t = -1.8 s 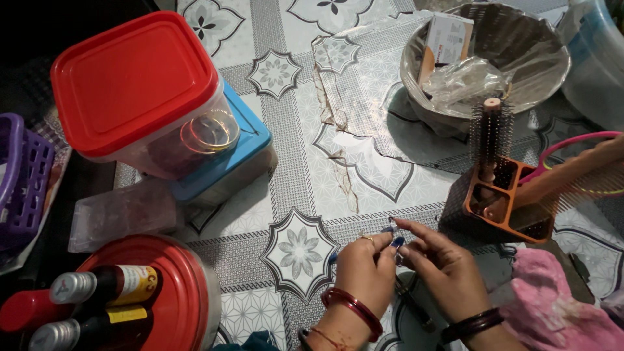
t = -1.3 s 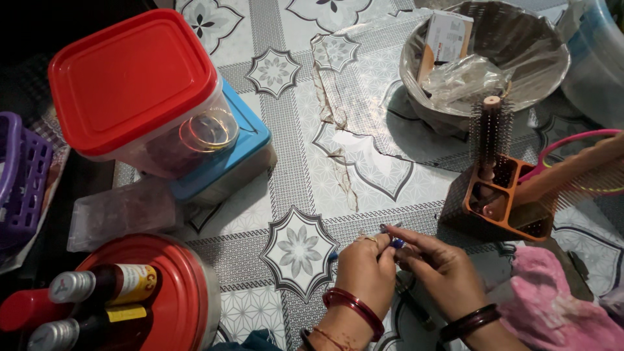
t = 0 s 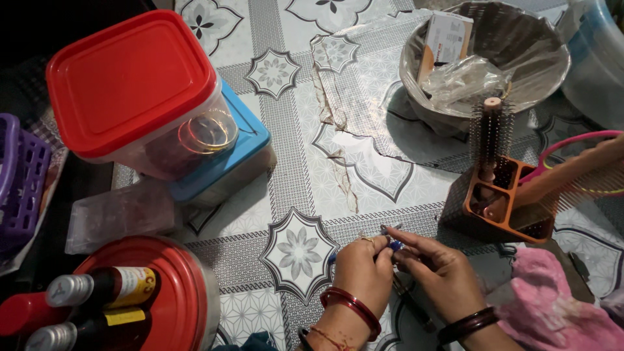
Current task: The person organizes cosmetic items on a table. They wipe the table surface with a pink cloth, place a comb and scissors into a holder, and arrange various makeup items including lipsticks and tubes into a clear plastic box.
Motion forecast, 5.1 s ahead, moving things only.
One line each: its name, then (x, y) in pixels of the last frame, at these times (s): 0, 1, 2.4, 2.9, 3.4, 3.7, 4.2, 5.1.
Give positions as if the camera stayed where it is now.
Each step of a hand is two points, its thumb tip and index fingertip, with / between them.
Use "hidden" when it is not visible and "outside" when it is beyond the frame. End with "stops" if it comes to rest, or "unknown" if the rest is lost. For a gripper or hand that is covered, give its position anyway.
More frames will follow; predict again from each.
small blue cosmetic bottle: (394, 245) (487, 208) hidden hidden hidden hidden hidden hidden
left hand: (388, 249)/(387, 241) (391, 243)/(396, 224) (372, 236)/(381, 226) (375, 237)/(384, 226) (375, 237)/(382, 227) (375, 237)/(380, 227) (373, 237)/(375, 230) (385, 240)/(384, 227)
right hand: (401, 260)/(393, 231) (518, 221)/(514, 197) (413, 251)/(398, 248) (415, 252)/(396, 244) (413, 258)/(405, 243) (409, 263)/(402, 248) (414, 252)/(400, 242) (399, 263)/(394, 243)

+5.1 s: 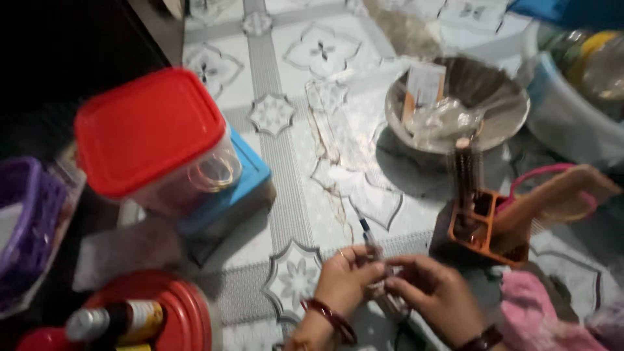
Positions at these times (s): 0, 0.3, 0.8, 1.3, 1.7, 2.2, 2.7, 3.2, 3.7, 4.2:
clear pen with blue grip and pointed tip: (372, 248) (387, 239) (440, 92) stops
black and gold mascara tube: (392, 305) (390, 306) (388, 308) (386, 309) (401, 293) (394, 278) (400, 266) (430, 234) (476, 214) hidden
left hand: (379, 263)/(378, 252) (382, 262)/(378, 239) (376, 261)/(374, 237) (363, 269)/(370, 253) (376, 272)/(380, 263) (386, 287)/(392, 270) (382, 253)/(385, 270) (374, 254)/(383, 263) (374, 267)/(376, 257) (373, 266)/(375, 253)
right hand: (393, 284)/(388, 266) (405, 270)/(398, 257) (427, 192)/(409, 184) (386, 298)/(391, 279) (402, 282)/(403, 254) (438, 271)/(430, 266) (435, 267)/(422, 250) (455, 245)/(458, 211) (490, 228)/(496, 195) (451, 256)/(439, 232)

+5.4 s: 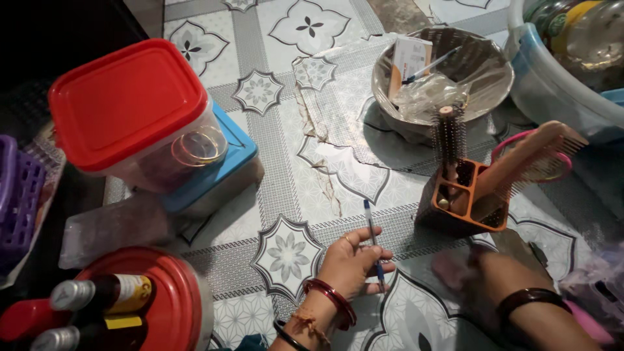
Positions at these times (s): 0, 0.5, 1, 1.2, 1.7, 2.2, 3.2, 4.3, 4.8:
clear pen with blue cap and blue end: (374, 244) hidden hidden hidden (381, 244) (362, 231) (489, 190) (515, 190) (525, 201)
pink cloth: (458, 271) (404, 228) (390, 257) (388, 256) (402, 277) (404, 280) (474, 309) stops
orange holder with brush, comb and scissors: (468, 199) (468, 199) (468, 199) (468, 199) (468, 199) (468, 199) (468, 199) (468, 199) (493, 194)
left hand: (377, 247)/(379, 232) (385, 245)/(389, 239) (389, 234)/(386, 219) (378, 225)/(381, 235) (347, 214)/(354, 221) (341, 213)/(344, 226) (385, 235)/(389, 219) (323, 233)/(315, 223) (453, 203)/(457, 190)
right hand: (451, 272)/(474, 264) (420, 232)/(415, 212) (394, 262)/(388, 222) (395, 253)/(396, 208) (414, 277)/(406, 255) (412, 286)/(401, 259) (497, 194)/(516, 159) (537, 191)/(547, 159) (545, 194)/(549, 167)

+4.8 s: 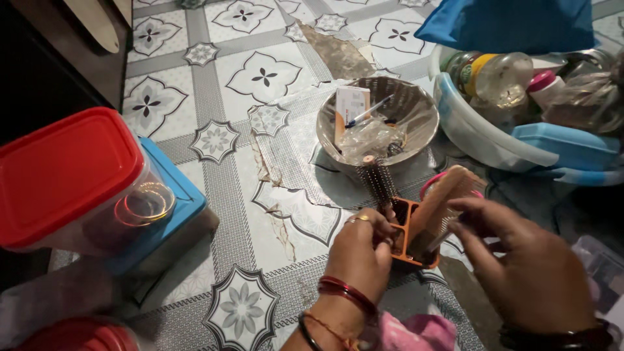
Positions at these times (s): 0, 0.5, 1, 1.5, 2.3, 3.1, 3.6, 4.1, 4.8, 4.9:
pink cloth: (417, 333) (417, 333) (417, 333) (417, 333) (417, 333) (417, 333) (388, 337) outside outside outside
orange holder with brush, comb and scissors: (409, 234) (417, 235) (423, 244) (426, 250) (276, 280) (146, 314) stops
left hand: (382, 241)/(384, 228) (381, 250)/(375, 231) (405, 275)/(404, 249) (397, 286)/(366, 241) (218, 313)/(150, 263) (289, 300)/(271, 264) (347, 348)/(318, 282) outside/(266, 315) outside/(265, 308) outside/(264, 307)
right hand: (454, 231)/(458, 203) (455, 260)/(442, 240) (435, 280)/(430, 261) (453, 246)/(485, 216) (295, 287)/(296, 276) (335, 277)/(303, 243) outside/(396, 323) (454, 345)/(467, 311) outside/(376, 344) outside

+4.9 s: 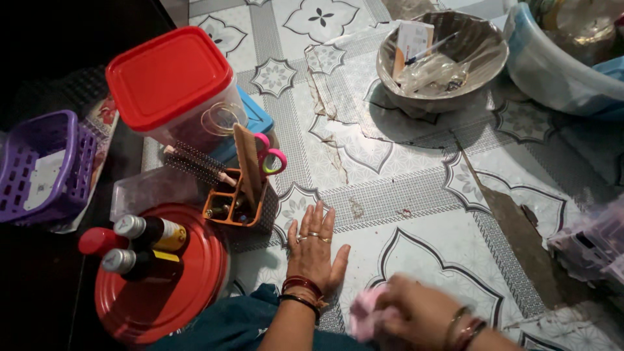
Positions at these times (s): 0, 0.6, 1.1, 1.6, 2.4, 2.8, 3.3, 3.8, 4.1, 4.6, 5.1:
pink cloth: (372, 312) (350, 284) (376, 231) (346, 244) (303, 198) (370, 183) (339, 156) (369, 137) (323, 153) (451, 202) (420, 237)
left hand: (346, 250)/(328, 208) (334, 238)/(314, 205) (338, 240)/(313, 205) (341, 247)/(304, 204) (334, 238)/(295, 199) (330, 235)/(301, 201) (332, 244)/(305, 206) (341, 247)/(310, 205) (341, 244)/(305, 203) (332, 240)/(302, 203) (330, 243)/(303, 205)
right hand: (385, 313)/(386, 302) (362, 298)/(344, 280) (371, 229)/(370, 230) (350, 262)/(340, 248) (312, 218)/(300, 200) (358, 203)/(356, 176) (341, 167)/(334, 154) (377, 140)/(367, 118) (327, 170)/(315, 162) (448, 186)/(444, 173) (425, 230)/(426, 200)

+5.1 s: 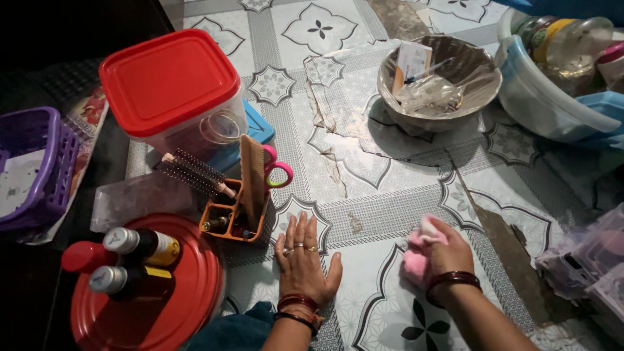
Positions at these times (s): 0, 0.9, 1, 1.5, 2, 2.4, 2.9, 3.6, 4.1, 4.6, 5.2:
pink cloth: (421, 252) (467, 248) (463, 241) (472, 234) (474, 233) (472, 227) (472, 226) (464, 230) (450, 232) (455, 234) (461, 228)
left hand: (336, 257)/(310, 217) (349, 256)/(325, 217) (362, 261)/(337, 220) (445, 261)/(418, 217) (440, 261)/(424, 219) (432, 257)/(427, 218) (431, 261)/(427, 251) (426, 223)/(427, 219) (434, 87)/(438, 82) (448, 104)/(456, 100) (445, 279)/(433, 237)
right hand: (427, 244)/(427, 215) (477, 241)/(482, 214) (473, 245)/(487, 214) (469, 245)/(486, 209) (470, 244)/(487, 210) (465, 245)/(484, 209) (465, 244)/(480, 208) (457, 248)/(467, 210) (445, 256)/(457, 219) (447, 255)/(459, 213) (458, 249)/(466, 210)

